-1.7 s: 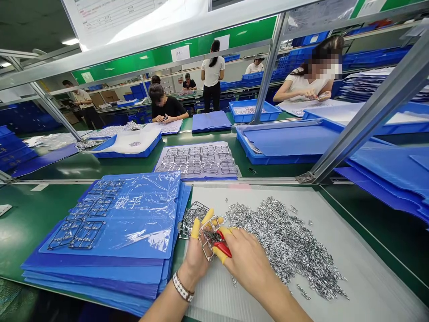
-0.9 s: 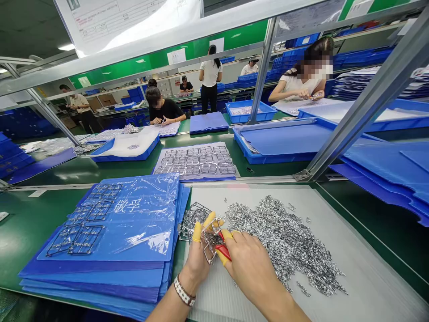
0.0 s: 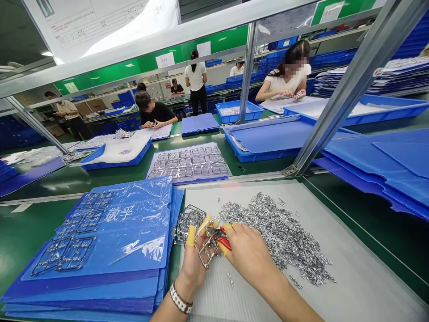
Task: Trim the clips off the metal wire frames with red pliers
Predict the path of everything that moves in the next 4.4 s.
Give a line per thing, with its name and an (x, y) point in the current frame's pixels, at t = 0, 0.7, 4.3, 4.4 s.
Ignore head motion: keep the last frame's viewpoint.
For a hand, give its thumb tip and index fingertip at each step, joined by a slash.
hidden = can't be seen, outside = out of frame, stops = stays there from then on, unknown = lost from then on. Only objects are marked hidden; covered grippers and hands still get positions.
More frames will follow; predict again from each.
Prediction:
metal wire frame with clips: (102, 199) (102, 199) (163, 220) (186, 228)
left hand: (192, 225)/(210, 220) (187, 223)/(206, 217) (146, 206)/(167, 194) (168, 210)/(186, 201)
right hand: (225, 240)/(225, 233) (229, 247)/(229, 243) unknown

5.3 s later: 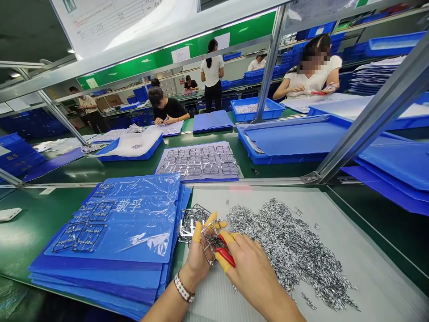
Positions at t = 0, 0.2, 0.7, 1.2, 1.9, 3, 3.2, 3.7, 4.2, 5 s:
red-handled pliers: (223, 250) (223, 251) (230, 251) (230, 244) (234, 253) (230, 252) (231, 255) (222, 260) (229, 259) (224, 271)
right hand: (226, 249)/(220, 237) (226, 250)/(221, 239) (235, 252)/(229, 239) (235, 245)/(231, 234) (239, 254)/(238, 249) (239, 255)/(235, 249) (242, 258)/(236, 251) (228, 262)/(225, 253) (232, 261)/(227, 249) (230, 259)/(219, 251)

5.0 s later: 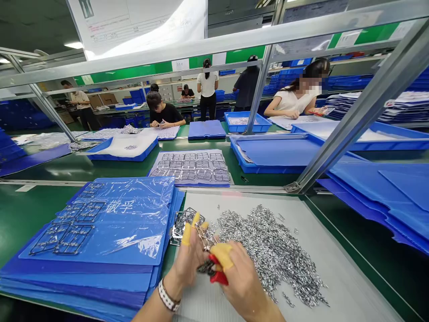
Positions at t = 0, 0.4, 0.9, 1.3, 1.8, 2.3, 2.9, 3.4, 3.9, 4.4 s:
red-handled pliers: (215, 269) (221, 255) (213, 250) (215, 252) (222, 247) (223, 247) (223, 259) (220, 257) (214, 264) (214, 266)
metal wire frame with clips: (205, 239) (204, 246) (204, 246) (205, 248) (205, 251) (205, 252) (202, 248) (202, 248) stops
left hand: (192, 225)/(200, 214) (191, 220)/(208, 217) (191, 223)/(208, 219) (194, 226)/(210, 222) (194, 226)/(211, 224) (194, 227)/(210, 225) (186, 225)/(205, 221) (186, 226)/(204, 221) (183, 226)/(201, 221) (182, 229)/(200, 220)
right hand: (222, 258)/(212, 250) (221, 257)/(215, 243) (212, 252)/(213, 243) (217, 256)/(216, 244) (222, 248)/(225, 245) (227, 250)/(228, 246) (222, 259)/(225, 254) (223, 259)/(225, 257) (214, 264)/(216, 258) (214, 266)/(216, 260)

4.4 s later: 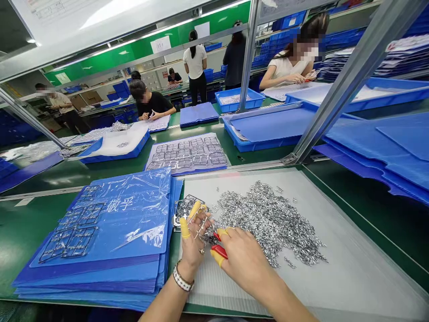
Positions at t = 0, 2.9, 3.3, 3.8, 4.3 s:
red-handled pliers: (218, 245) (230, 239) (215, 229) (215, 231) (224, 225)
metal wire frame with clips: (90, 214) (187, 216) (203, 224) stops
left hand: (181, 217)/(199, 205) (173, 201)/(190, 191) (191, 207)/(208, 200) (193, 210)/(208, 202) (194, 208)/(210, 203)
right hand: (218, 246)/(219, 240) (226, 238)/(221, 223) (218, 229)/(214, 222) (218, 230)/(216, 224) (225, 226)/(225, 220)

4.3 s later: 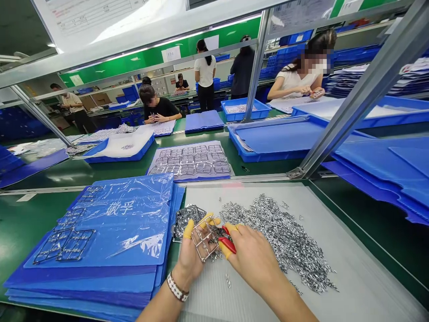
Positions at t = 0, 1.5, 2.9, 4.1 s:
red-handled pliers: (226, 240) (225, 239) (224, 245) (217, 254)
left hand: (195, 219)/(213, 215) (196, 222)/(212, 218) (190, 220)/(206, 215) (185, 220)/(201, 213)
right hand: (227, 241)/(227, 235) (227, 239)/(228, 234) (227, 246)/(228, 243) (220, 254)/(215, 238)

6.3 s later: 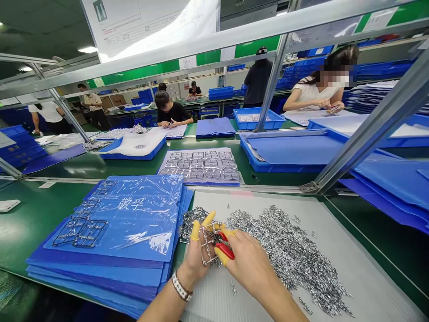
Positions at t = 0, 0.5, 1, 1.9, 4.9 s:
red-handled pliers: (223, 245) (223, 247) (230, 244) (229, 253) hidden
left hand: (200, 220)/(213, 212) (200, 222)/(215, 215) (203, 222)/(220, 219) (196, 220)/(213, 216) (113, 185)/(107, 184)
right hand: (223, 246)/(221, 235) (226, 248)/(223, 239) (233, 244)/(233, 241) (232, 253)/(233, 251) unknown

